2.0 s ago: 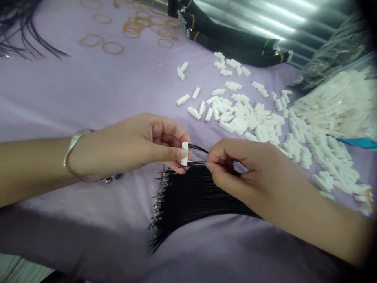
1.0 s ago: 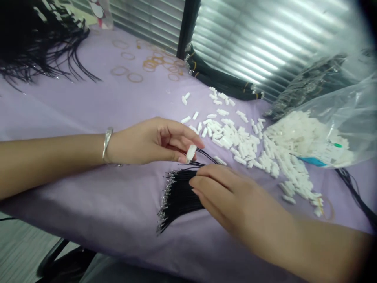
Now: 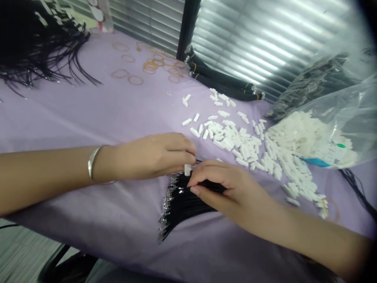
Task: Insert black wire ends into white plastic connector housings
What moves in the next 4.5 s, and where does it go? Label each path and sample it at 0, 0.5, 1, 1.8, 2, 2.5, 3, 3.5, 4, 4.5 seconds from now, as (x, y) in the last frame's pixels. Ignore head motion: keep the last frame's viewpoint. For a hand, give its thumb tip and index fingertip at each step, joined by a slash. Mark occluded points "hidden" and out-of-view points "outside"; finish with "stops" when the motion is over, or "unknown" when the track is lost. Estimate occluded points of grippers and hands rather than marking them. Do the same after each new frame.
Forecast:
white plastic connector housing: (188, 169) (189, 158) (186, 164) (187, 167) stops
left hand: (187, 168)/(195, 171) (192, 164)/(189, 168) (192, 172)/(195, 168) (190, 177)/(192, 171) (190, 175)/(192, 171) (195, 175)/(193, 173) (197, 173)/(193, 170) (194, 174)/(191, 173) (198, 178)/(191, 174) (195, 172)/(193, 172)
right hand: (195, 188)/(191, 194) (209, 183)/(210, 192) (204, 176)/(209, 188) (203, 178)/(206, 188) (204, 178)/(206, 188) (205, 180)/(207, 191) (204, 180)/(206, 191) (200, 179)/(201, 190) (198, 179)/(197, 190) (199, 183)/(194, 187)

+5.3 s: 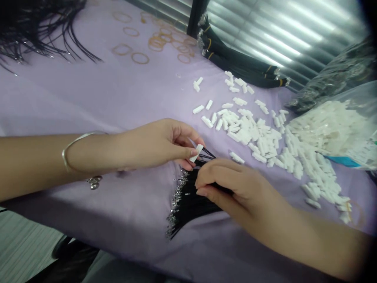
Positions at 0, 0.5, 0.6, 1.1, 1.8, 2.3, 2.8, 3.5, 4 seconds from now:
white plastic connector housing: (196, 153) (196, 155) (196, 156) (196, 157) (197, 151) (196, 151) (198, 151) (197, 152) (218, 139)
small bunch of black wires: (209, 156) (208, 156) (207, 157) (206, 157) (208, 153) (213, 154) (213, 153) (209, 154) (251, 164)
left hand: (201, 154)/(206, 153) (200, 156)/(205, 156) (201, 156)/(205, 157) (201, 160)/(208, 159) (201, 151)/(205, 152) (200, 151)/(203, 155) (205, 152)/(205, 156) (204, 154)/(206, 157) (218, 135)/(221, 132)
right hand: (204, 187)/(203, 197) (215, 156)/(217, 166) (215, 156)/(219, 169) (214, 157)/(216, 169) (201, 187)/(198, 198) (221, 155)/(224, 165) (221, 156)/(223, 165) (216, 156)/(219, 166) (231, 162)/(237, 162)

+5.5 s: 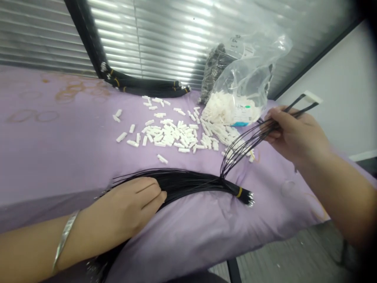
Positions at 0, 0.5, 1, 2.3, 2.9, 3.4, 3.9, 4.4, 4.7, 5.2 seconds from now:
white plastic connector housing: (313, 97) (173, 90) (92, 138) hidden hidden hidden hidden hidden hidden hidden
white plastic connector housing: (163, 159) (163, 159) (163, 159) (163, 159) (138, 154) (56, 184) (63, 173) (82, 177) (93, 173) (96, 171)
small bunch of black wires: (256, 135) (194, 159) (180, 142) hidden hidden hidden hidden hidden hidden hidden
small bunch of black wires: hidden hidden hidden hidden hidden hidden hidden (102, 188) (118, 174) (118, 174)
right hand: (264, 112)/(272, 119) (210, 191)/(189, 147) (193, 155)/(198, 156) unknown

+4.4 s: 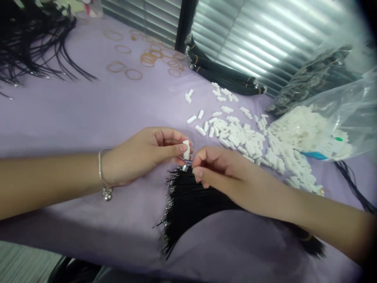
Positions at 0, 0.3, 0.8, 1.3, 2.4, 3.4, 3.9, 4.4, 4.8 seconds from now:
white plastic connector housing: (186, 149) (190, 150) (191, 148) (192, 148) (191, 152) (192, 156) (191, 154) stops
small bunch of black wires: (190, 166) (198, 157) stops
left hand: (195, 148)/(196, 154) (194, 149)/(195, 149) (194, 148)/(193, 148) (194, 148)/(195, 149) (195, 152)/(192, 153) (199, 161)/(195, 157) (197, 157)/(194, 154) stops
right hand: (196, 170)/(197, 176) (203, 155)/(205, 166) (204, 157)/(204, 168) (204, 159)/(208, 168) (202, 160)/(205, 169) (204, 166)/(206, 174) (206, 162)/(206, 172) (206, 161)/(207, 170) (207, 162)/(208, 170)

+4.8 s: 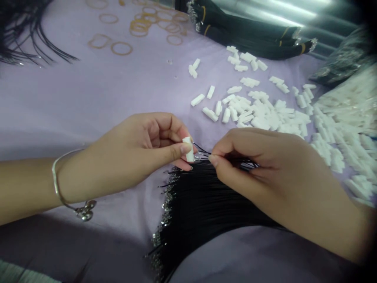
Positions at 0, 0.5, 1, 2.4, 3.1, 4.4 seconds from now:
white plastic connector housing: (188, 149) (189, 150) (189, 151) (188, 149) (191, 173) (187, 139)
small bunch of black wires: (204, 154) (204, 155) (202, 155) (197, 153) (201, 165) (206, 139)
left hand: (199, 151)/(193, 149) (201, 155)/(193, 150) (197, 150)/(193, 148) (195, 151)/(206, 145) (200, 182)/(203, 179) (195, 142)/(202, 141)
right hand: (217, 160)/(219, 172) (219, 162)/(219, 172) (215, 161)/(217, 173) (204, 160)/(203, 172) (208, 171)/(208, 179) (213, 139)/(207, 154)

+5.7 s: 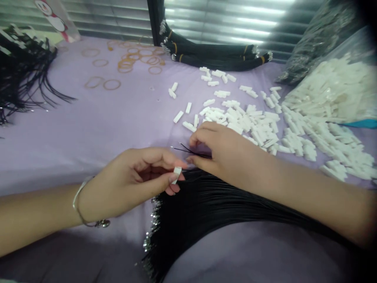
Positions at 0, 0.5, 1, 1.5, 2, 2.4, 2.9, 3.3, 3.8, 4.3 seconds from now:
white plastic connector housing: (176, 175) (169, 162) (169, 162) (169, 162) (171, 165) (172, 167) (170, 167) (169, 162) (171, 165) (170, 166)
small bunch of black wires: (194, 154) (185, 157) (184, 157) (184, 157) (182, 158) (194, 162) (193, 160) (197, 157) (206, 162) (205, 164)
left hand: (177, 180)/(186, 175) (173, 161)/(179, 155) (175, 162)/(181, 160) (176, 163)/(181, 161) (179, 165)/(185, 164) (177, 169)/(180, 167) (176, 165)/(178, 162) (176, 162)/(177, 161) (177, 166)/(181, 162) (177, 165)/(181, 161)
right hand: (190, 153)/(192, 150) (198, 155)/(200, 161) (196, 159)/(200, 167) (196, 159)/(200, 166) (193, 159)/(193, 165) (196, 147)/(198, 147) (198, 142)/(198, 147) (204, 142)/(205, 150) (195, 158)/(200, 169) (192, 161)/(198, 171)

